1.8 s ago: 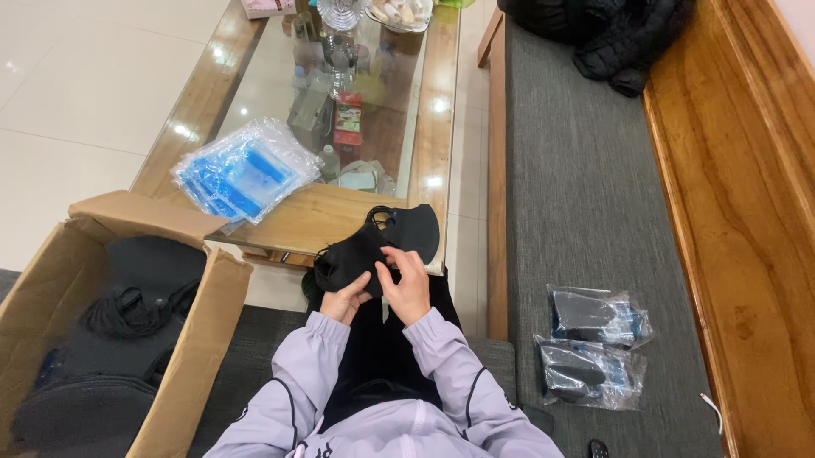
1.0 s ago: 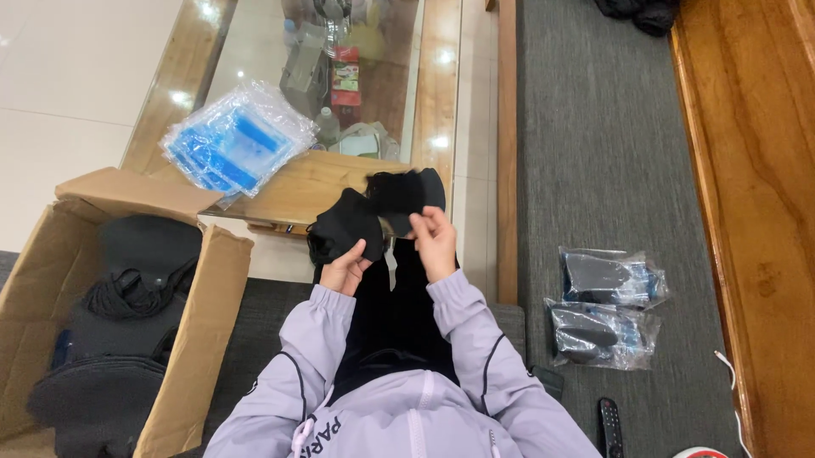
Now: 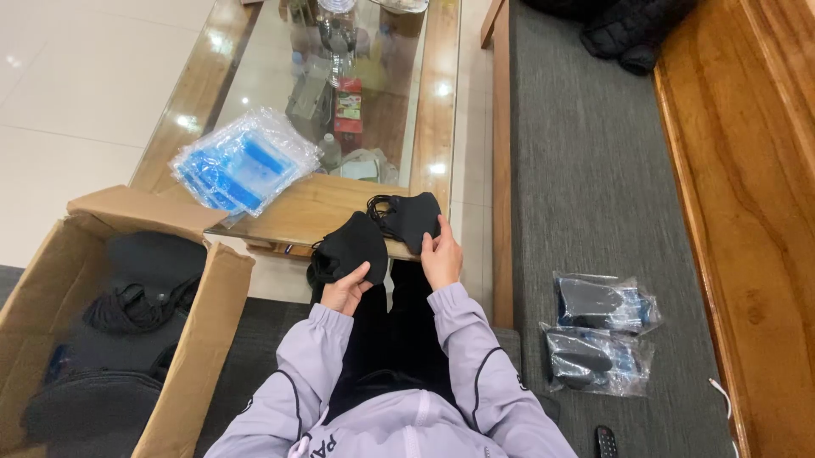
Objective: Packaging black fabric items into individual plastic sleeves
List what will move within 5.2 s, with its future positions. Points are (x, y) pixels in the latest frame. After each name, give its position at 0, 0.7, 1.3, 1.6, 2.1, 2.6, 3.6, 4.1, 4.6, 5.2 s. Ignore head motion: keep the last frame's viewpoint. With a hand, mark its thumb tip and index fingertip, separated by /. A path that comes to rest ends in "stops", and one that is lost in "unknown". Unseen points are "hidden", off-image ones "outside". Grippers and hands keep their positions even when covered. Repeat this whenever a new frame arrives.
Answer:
black face mask: hidden hidden hidden (359, 253) (363, 249) (417, 214) stops
left hand: (367, 266)/(359, 247) (370, 265)/(359, 246) (380, 271)/(367, 252) (378, 269)/(364, 251) (373, 265)/(361, 249) (363, 267)/(359, 258) (367, 268)/(354, 248) (367, 266)/(355, 248) (370, 266)/(359, 246) (382, 275)/(369, 254)
right hand: (428, 235)/(441, 218) (379, 255)/(388, 224) (379, 245)/(377, 230) (376, 252)/(377, 248) (386, 257)/(387, 247) (428, 233)/(431, 225) (424, 236)/(425, 221) (424, 236)/(424, 222) (405, 238)/(405, 224) (381, 246)/(381, 225)

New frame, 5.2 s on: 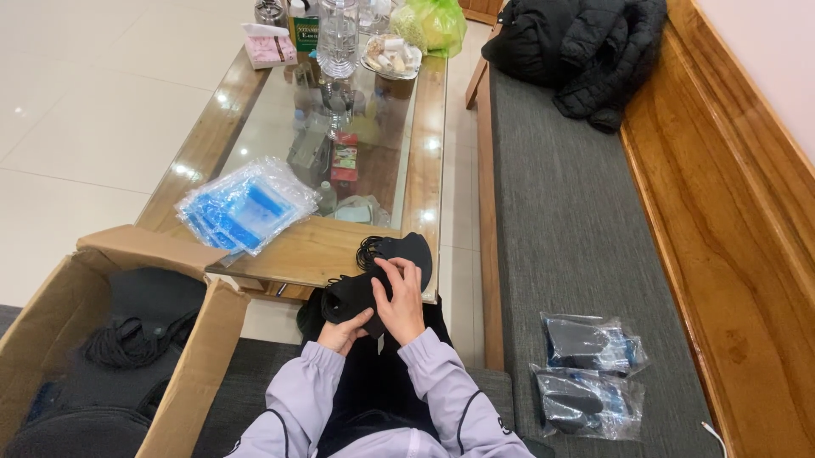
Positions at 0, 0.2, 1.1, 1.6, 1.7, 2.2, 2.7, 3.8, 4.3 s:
black face mask: hidden (358, 293) (358, 280) (409, 256) (409, 259) (421, 258) stops
left hand: (374, 310)/(362, 290) (376, 311)/(363, 291) (362, 302)/(355, 286) (353, 306)/(347, 292) (353, 305)/(346, 290) (358, 306)/(351, 289) (361, 304)/(355, 289) (369, 308)/(359, 289) (377, 312)/(363, 291)
right hand: (375, 279)/(375, 259) (374, 280)/(372, 277) (378, 288)/(380, 280) (418, 276)/(421, 271) (419, 277)/(424, 271) (408, 266)/(417, 241) (405, 268)/(411, 248) (381, 287)/(389, 253) (381, 280)/(380, 275)

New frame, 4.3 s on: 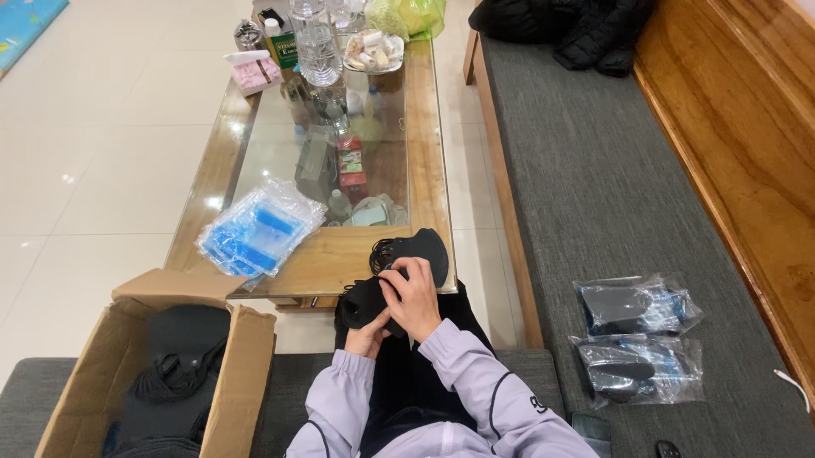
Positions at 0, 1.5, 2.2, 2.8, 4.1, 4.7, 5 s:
black face mask: (372, 296) (413, 254) (421, 252) (421, 252) hidden hidden hidden
black face mask: hidden hidden hidden (374, 296) (405, 251) stops
left hand: (394, 310)/(378, 291) (376, 303)/(369, 290) (386, 307)/(373, 289) (391, 308)/(379, 291) (373, 301)/(366, 286) (378, 306)/(368, 290) (379, 306)/(368, 290)
right hand: (383, 280)/(381, 275) (429, 264)/(438, 249) (390, 289)/(392, 259) (390, 282)/(382, 267) (424, 261)/(427, 256) (431, 262)/(439, 250) (431, 263)/(440, 246)

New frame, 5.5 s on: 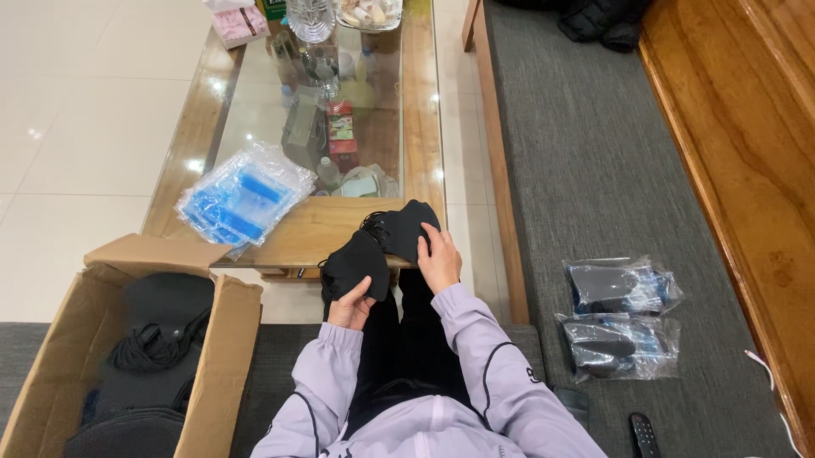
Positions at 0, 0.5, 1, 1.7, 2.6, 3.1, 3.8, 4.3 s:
black face mask: hidden hidden hidden hidden (364, 270) (363, 258) (409, 226) (408, 228)
right hand: (422, 237)/(421, 224) (423, 237)/(423, 225) (424, 237)/(424, 224) (376, 255)/(379, 225) (375, 264)/(374, 254) (385, 261)/(385, 255) (428, 236)/(429, 233) (427, 239)/(435, 228)

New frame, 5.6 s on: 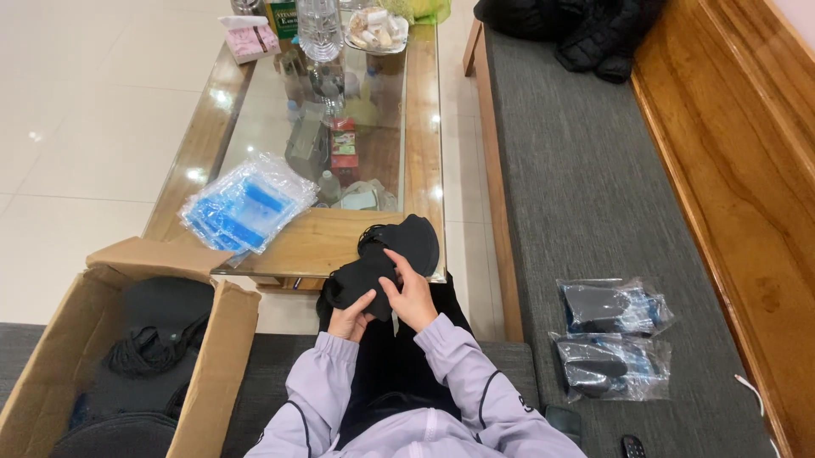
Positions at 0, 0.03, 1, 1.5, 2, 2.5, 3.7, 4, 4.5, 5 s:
black face mask: hidden hidden (365, 283) (359, 275) (379, 252) (406, 242) stops
left hand: (374, 291)/(360, 272) (374, 292)/(360, 273) (387, 297)/(378, 284) (372, 291)/(360, 275) (366, 288)/(356, 273) (364, 291)/(353, 276) (372, 290)/(359, 270) (373, 291)/(359, 270) (375, 292)/(363, 274) (386, 296)/(376, 280)
right hand: (382, 280)/(386, 249) (383, 280)/(386, 249) (380, 272)/(379, 258) (379, 284)/(377, 276) (401, 258)/(405, 252) (423, 253)/(434, 241) (416, 255)/(423, 241) (409, 257)/(416, 243) (383, 286)/(388, 253) (386, 271)/(382, 256)

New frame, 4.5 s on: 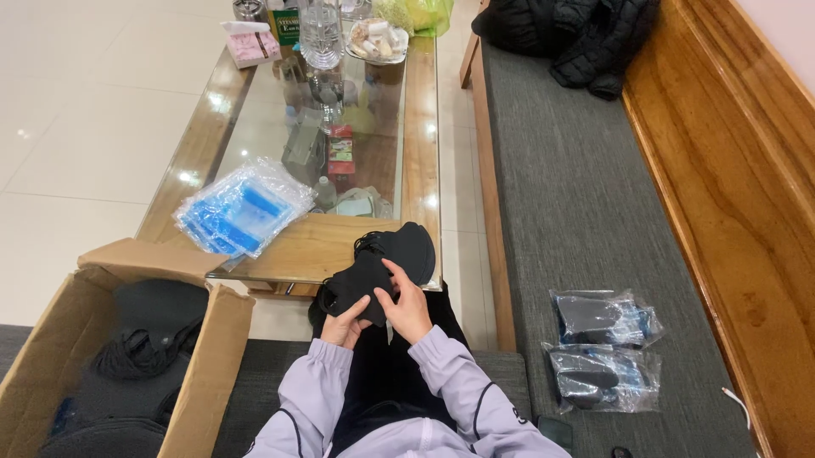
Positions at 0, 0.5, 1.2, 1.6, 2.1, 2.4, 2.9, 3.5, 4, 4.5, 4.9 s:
black face mask: hidden (360, 290) (360, 274) (361, 275) (406, 246) stops
left hand: (368, 298)/(357, 280) (380, 303)/(370, 286) (364, 296)/(355, 282) (369, 299)/(356, 282) (358, 295)/(347, 282) (360, 296)/(349, 282) (363, 296)/(350, 280) (362, 295)/(351, 277) (371, 296)/(358, 277) (380, 302)/(368, 282) (386, 303)/(376, 289)
right hand: (377, 292)/(383, 259) (381, 277)/(377, 262) (370, 293)/(369, 283) (383, 283)/(383, 275) (419, 263)/(422, 256) (423, 263)/(428, 253) (407, 267)/(410, 244) (405, 268)/(409, 245) (382, 279)/(393, 250) (380, 281)/(385, 248) (384, 276)/(382, 273)

